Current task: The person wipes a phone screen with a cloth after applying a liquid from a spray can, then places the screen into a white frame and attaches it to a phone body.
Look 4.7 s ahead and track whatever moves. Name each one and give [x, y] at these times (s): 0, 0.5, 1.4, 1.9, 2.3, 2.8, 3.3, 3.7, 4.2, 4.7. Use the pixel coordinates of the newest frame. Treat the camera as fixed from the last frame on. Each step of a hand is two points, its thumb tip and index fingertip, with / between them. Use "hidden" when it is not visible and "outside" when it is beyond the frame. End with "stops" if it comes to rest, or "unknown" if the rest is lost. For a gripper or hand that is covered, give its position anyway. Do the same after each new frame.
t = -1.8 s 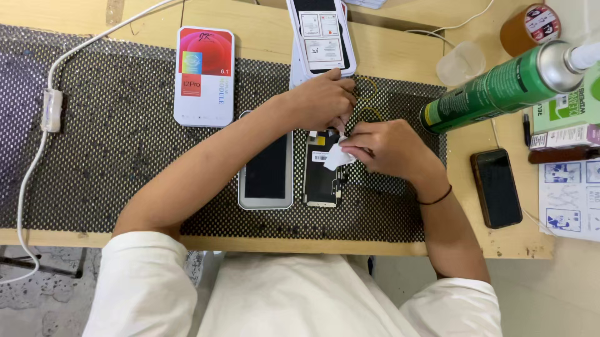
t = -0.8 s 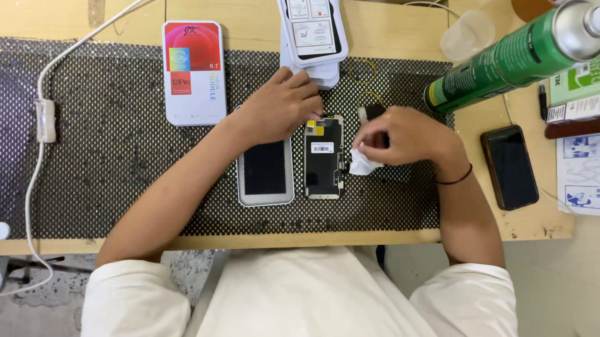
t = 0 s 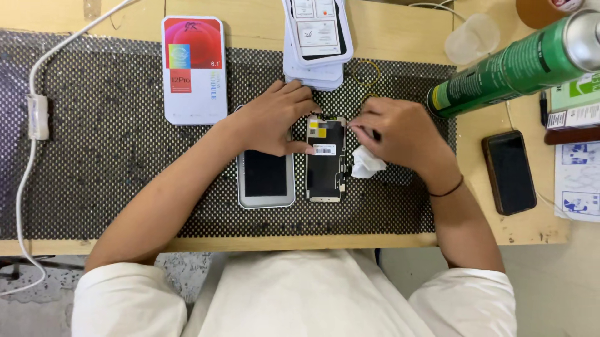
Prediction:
small white cloth: [367, 164] [358, 132] [326, 131] [332, 128] [333, 129] [327, 131] [327, 129] [334, 131] stops
right hand: [353, 130]/[356, 130] [360, 133]/[362, 130] [332, 130]/[328, 134] [340, 127]/[337, 129] [340, 129]/[338, 129] [333, 130]/[330, 132] [334, 129]/[330, 129] [340, 133]/[338, 132] stops

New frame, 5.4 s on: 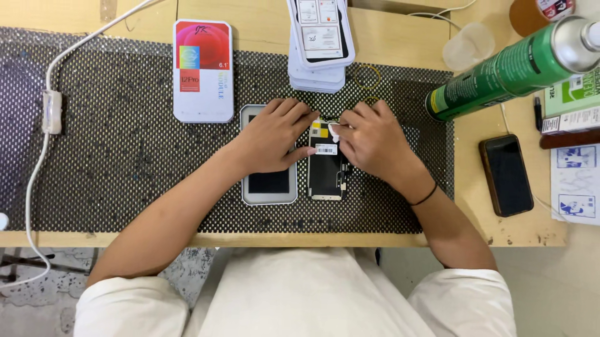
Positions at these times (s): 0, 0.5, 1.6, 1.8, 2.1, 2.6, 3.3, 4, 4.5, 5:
black phone screen with barcode label: [325, 158] [328, 158] [338, 150] [333, 136] [319, 121] [311, 117] [312, 117] [317, 124] [320, 126] [316, 120]
small white cloth: [334, 131] [389, 152] [406, 133] stops
left hand: [315, 152]/[313, 117] [318, 150]/[313, 112] [325, 138]/[326, 104] [334, 161]/[335, 119] [331, 152]/[318, 103] [326, 144]/[307, 96] [324, 145]/[308, 95] [329, 156]/[317, 98] [328, 157]/[316, 100] [326, 147]/[307, 96]
right hand: [340, 134]/[338, 133] [361, 115]/[372, 116] [361, 112]/[363, 106] [367, 105]/[369, 99] [346, 143]/[339, 112] [340, 144]/[333, 119] [343, 149]/[334, 123] [343, 158]/[335, 138] [340, 160]/[338, 142] [341, 147]/[337, 122]

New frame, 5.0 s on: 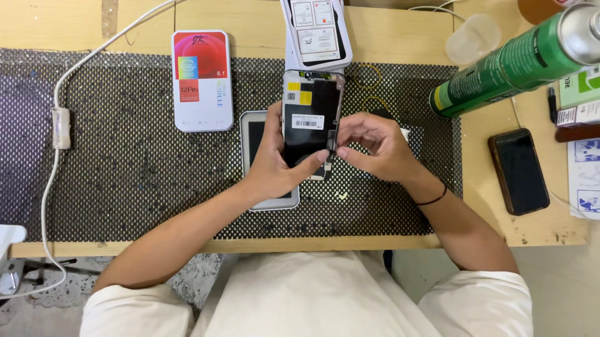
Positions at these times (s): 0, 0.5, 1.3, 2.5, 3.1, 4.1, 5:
black phone screen with barcode label: [311, 125] [310, 124] [313, 125] [340, 160] [325, 133] [330, 153] [332, 154]
small white cloth: [404, 135] [404, 135] [404, 135] [404, 135] [404, 135] [396, 140] outside
left hand: [322, 152]/[301, 102] [316, 148]/[299, 99] [315, 148]/[303, 98] [331, 192]/[348, 134] [326, 159]/[321, 108] [318, 143]/[309, 125] [320, 140]/[314, 122]
right hand: [339, 151]/[334, 126] [343, 147]/[336, 121] [332, 153]/[334, 127] [371, 162]/[360, 112] [361, 112]/[358, 80] [396, 156]/[400, 135] outside

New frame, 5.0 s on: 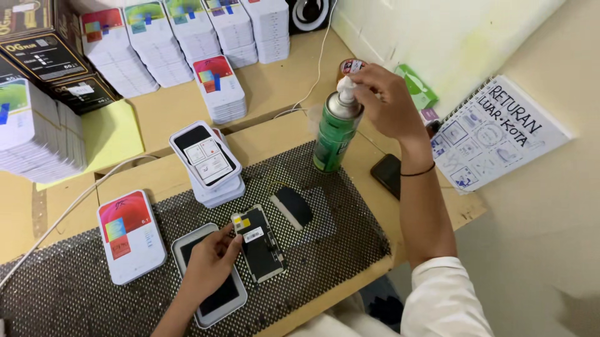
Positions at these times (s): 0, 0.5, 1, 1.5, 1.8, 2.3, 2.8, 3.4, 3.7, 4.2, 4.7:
small white cloth: [351, 86] [302, 146] [265, 191] [237, 225] [234, 224] [239, 227] [233, 230] [231, 229] [226, 257] [234, 257] [243, 255]
left hand: [239, 238]/[233, 225] [242, 236]/[236, 224] [227, 236]/[229, 223] [228, 240]/[226, 224] [229, 241]/[226, 224] [229, 241]/[225, 222] [227, 239]/[225, 221] [219, 237]/[224, 221] [222, 237]/[222, 221] [227, 238]/[224, 221] [229, 238]/[226, 222]
right hand: [357, 86]/[346, 84] [332, 93]/[335, 98] [288, 161]/[291, 153] [251, 223]/[250, 219] [246, 221]/[246, 219] [251, 223]/[254, 221] [247, 228]/[248, 227] [248, 226]/[249, 226] [237, 257]/[243, 255] [243, 257]/[250, 253] [256, 255]/[256, 255]

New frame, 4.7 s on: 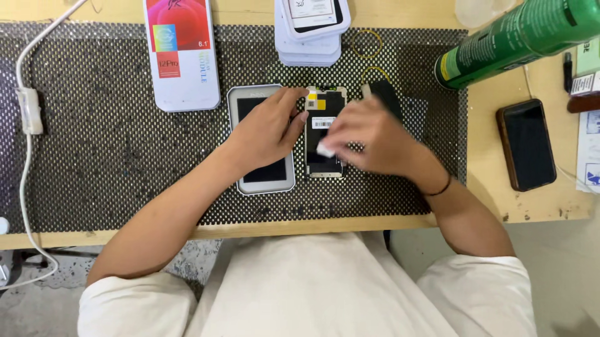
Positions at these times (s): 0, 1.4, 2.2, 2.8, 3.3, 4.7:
black phone screen with barcode label: [325, 132] [328, 123] [329, 120] [387, 106] [413, 95] [346, 124]
small white cloth: [325, 149] [395, 110] stops
white plastic frame tray: [315, 14] [315, 14] [315, 14] outside [332, 60] [340, 132]
left hand: [304, 115]/[308, 93] [298, 103]/[301, 92] [300, 97]/[303, 83] [314, 65]/[307, 46] [326, 118]/[325, 117] [311, 115]/[316, 113]
right hand: [328, 150]/[327, 150] [363, 101]/[357, 87] [379, 132]/[358, 124] [431, 121]/[360, 84] [457, 109]/[393, 86] [328, 136]/[377, 103]

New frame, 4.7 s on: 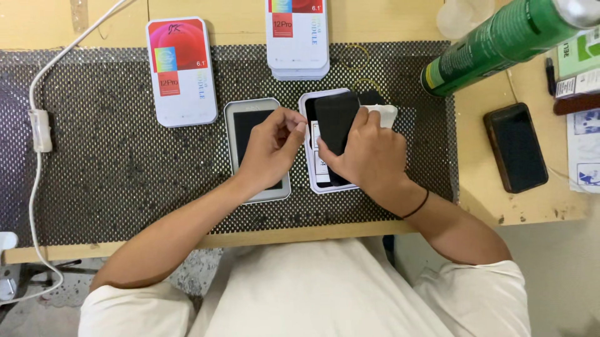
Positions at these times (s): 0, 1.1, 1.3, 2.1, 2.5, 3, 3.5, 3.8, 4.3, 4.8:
small white cloth: [382, 115] [382, 117] [385, 118] outside outside outside [357, 132] [334, 141] [341, 149] [325, 177]
left hand: [302, 126]/[306, 124] [332, 174]/[321, 155] [340, 210]/[334, 186] [344, 191]/[340, 185] [341, 189]/[337, 182] [340, 178]/[336, 173] [337, 214]/[317, 108] [330, 213]/[318, 110] [324, 214]/[315, 108] [316, 212]/[317, 109]
right hand: [319, 145]/[364, 113] [374, 114]/[388, 102] [380, 124]/[389, 116] outside outside outside [346, 139]/[340, 123] [337, 151]/[332, 146] [342, 158]/[338, 147] [325, 180]/[330, 180]

